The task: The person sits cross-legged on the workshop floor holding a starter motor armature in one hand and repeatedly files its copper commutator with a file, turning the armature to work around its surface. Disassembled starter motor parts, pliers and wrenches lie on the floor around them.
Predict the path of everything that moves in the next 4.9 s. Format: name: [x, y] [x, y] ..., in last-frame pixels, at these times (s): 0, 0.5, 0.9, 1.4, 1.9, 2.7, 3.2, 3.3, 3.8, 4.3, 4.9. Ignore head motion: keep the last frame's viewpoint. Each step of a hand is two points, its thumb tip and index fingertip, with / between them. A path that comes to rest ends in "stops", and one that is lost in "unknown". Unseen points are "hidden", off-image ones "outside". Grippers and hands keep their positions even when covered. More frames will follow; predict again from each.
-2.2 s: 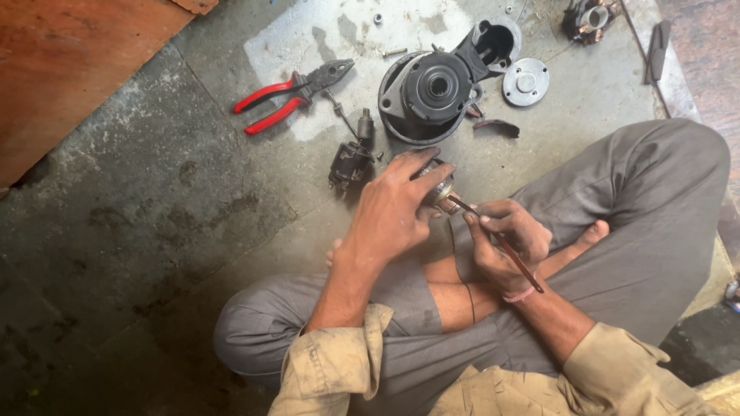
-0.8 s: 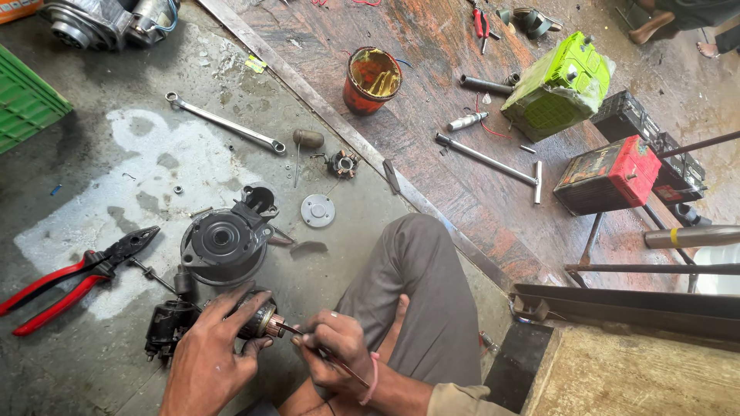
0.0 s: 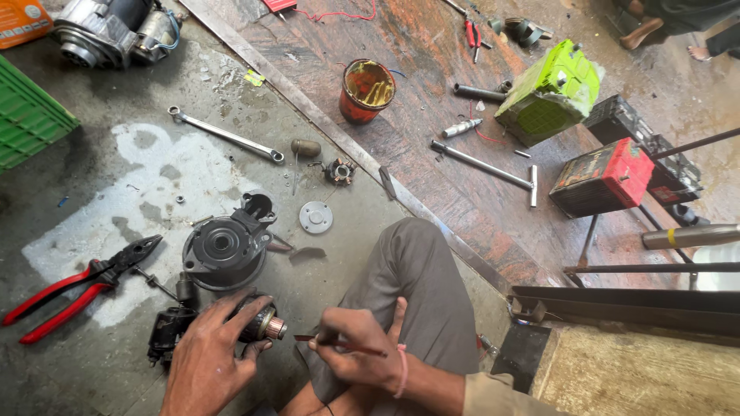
thin red file blade: [341, 344] [377, 346] outside [326, 327] [303, 324] [298, 329] [299, 329] [298, 329] [289, 328] [290, 329] [306, 329]
left hand: [263, 347]/[268, 291] [263, 342]/[266, 294] [268, 343]/[265, 300] [266, 344]/[269, 299] [288, 346]/[275, 301] [289, 342]/[276, 301] [291, 345]/[278, 304] stops
right hand: [314, 345]/[327, 340] [344, 364]/[346, 357] outside [330, 334]/[317, 308] [299, 324]/[306, 317] [305, 336]/[306, 330] [298, 334]/[300, 328] [298, 334]/[301, 327] [295, 331]/[299, 327] [299, 335]/[302, 330] [302, 330]/[302, 314]

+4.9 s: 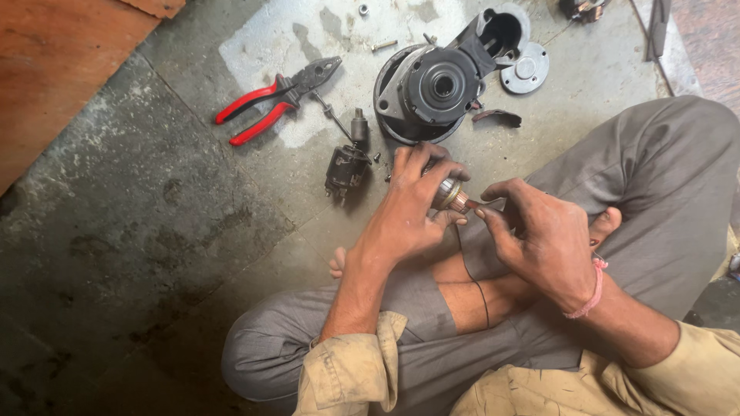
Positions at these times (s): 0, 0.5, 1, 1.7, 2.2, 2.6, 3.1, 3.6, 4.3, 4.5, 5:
thin red file blade: [490, 213] [479, 215] [472, 206] [469, 205] [477, 206] [474, 207] [482, 206] [485, 208] [467, 202] stops
right hand: [485, 213]/[490, 195] [477, 219]/[484, 215] [475, 214]/[477, 210] [473, 208]/[478, 208] [486, 218]/[485, 211] [479, 210]/[479, 203] [473, 206]/[477, 199] [486, 212]/[486, 205] [480, 217]/[474, 205] [489, 227]/[483, 213] [482, 219]/[478, 209]

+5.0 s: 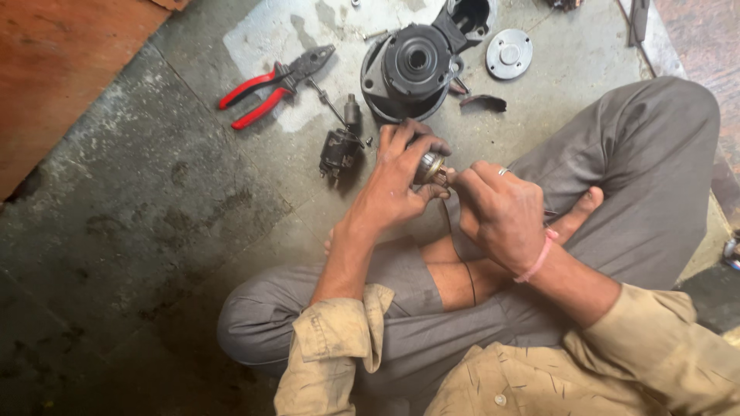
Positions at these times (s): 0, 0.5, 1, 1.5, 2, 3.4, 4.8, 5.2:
thin red file blade: [449, 177] [454, 195] [489, 185] [457, 176] [457, 177] [470, 180] [454, 179] [464, 178]
left hand: [448, 192]/[447, 151] [443, 201]/[449, 150] [413, 185]/[438, 142] [433, 187]/[443, 140] [435, 190]/[446, 142] [435, 193]/[443, 146] [436, 192]/[445, 147] [429, 192]/[444, 147]
right hand: [465, 194]/[459, 184] [468, 204]/[459, 195] [481, 187]/[472, 174] [479, 192]/[468, 182] [481, 192]/[472, 184] [481, 189]/[468, 175] [482, 206]/[462, 181] [478, 190]/[466, 178]

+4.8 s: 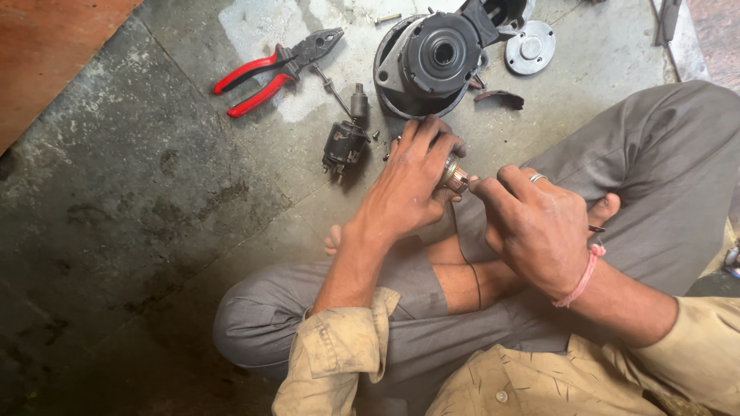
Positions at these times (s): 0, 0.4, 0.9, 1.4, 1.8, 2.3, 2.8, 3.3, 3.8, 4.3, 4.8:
left hand: [448, 194]/[461, 148] [439, 194]/[460, 148] [439, 192]/[460, 148] [446, 192]/[462, 150] [456, 180]/[462, 145] [449, 197]/[461, 151] [449, 186]/[461, 149] [449, 194]/[459, 153] stops
right hand: [496, 212]/[477, 185] [494, 196]/[482, 183] [492, 200]/[480, 188] [480, 197]/[473, 188] [476, 191]/[470, 182] [491, 212]/[476, 195] [474, 193]/[469, 186] [484, 208]/[472, 188] [484, 204]/[474, 189] [485, 209]/[476, 189] [481, 203]/[472, 186]

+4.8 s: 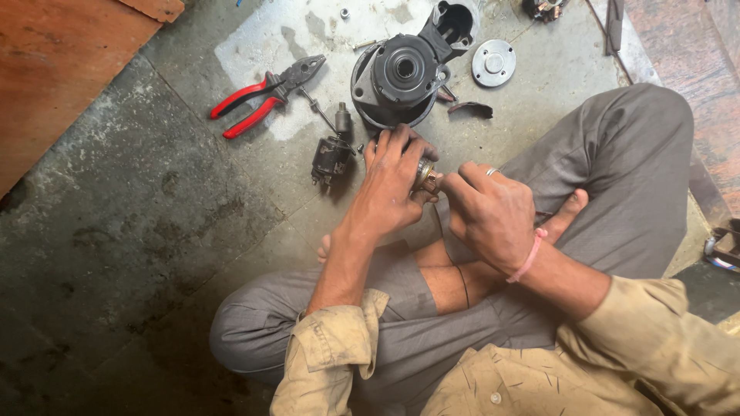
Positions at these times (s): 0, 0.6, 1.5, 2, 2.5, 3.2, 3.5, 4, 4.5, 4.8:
thin red file blade: [437, 180] [466, 190] [445, 185] stops
left hand: [428, 196]/[434, 154] [416, 202]/[432, 153] [416, 191]/[431, 153] [420, 191]/[431, 155] [415, 193]/[430, 155] [421, 188]/[431, 153] [414, 193]/[431, 153] [413, 194]/[430, 153] [419, 192]/[431, 155] [418, 190]/[431, 153]
right hand: [458, 202]/[447, 186] [472, 193]/[469, 175] [471, 207]/[458, 190] [455, 196]/[444, 181] [469, 202]/[452, 185] [451, 194]/[442, 178] [470, 203]/[453, 186] stops

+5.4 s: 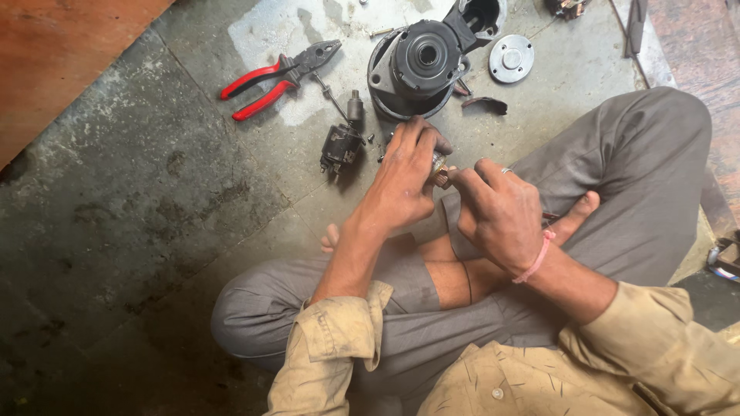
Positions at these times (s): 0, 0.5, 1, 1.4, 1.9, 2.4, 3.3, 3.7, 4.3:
thin red file blade: [446, 174] [452, 174] [487, 184] [582, 173] [509, 207] [512, 229] [493, 211] [498, 216] [508, 216]
left hand: [436, 179]/[445, 148] [432, 178]/[444, 146] [424, 183]/[444, 145] [426, 183]/[444, 146] [426, 184]/[445, 147] [434, 182]/[445, 144] [454, 194]/[450, 152] stops
right hand: [469, 196]/[455, 178] [481, 197]/[464, 178] [493, 197]/[482, 167] [577, 202]/[544, 160] [474, 201]/[478, 185] [478, 210]/[478, 196] [470, 194]/[474, 189] [476, 199]/[476, 195] [479, 200]/[485, 198]

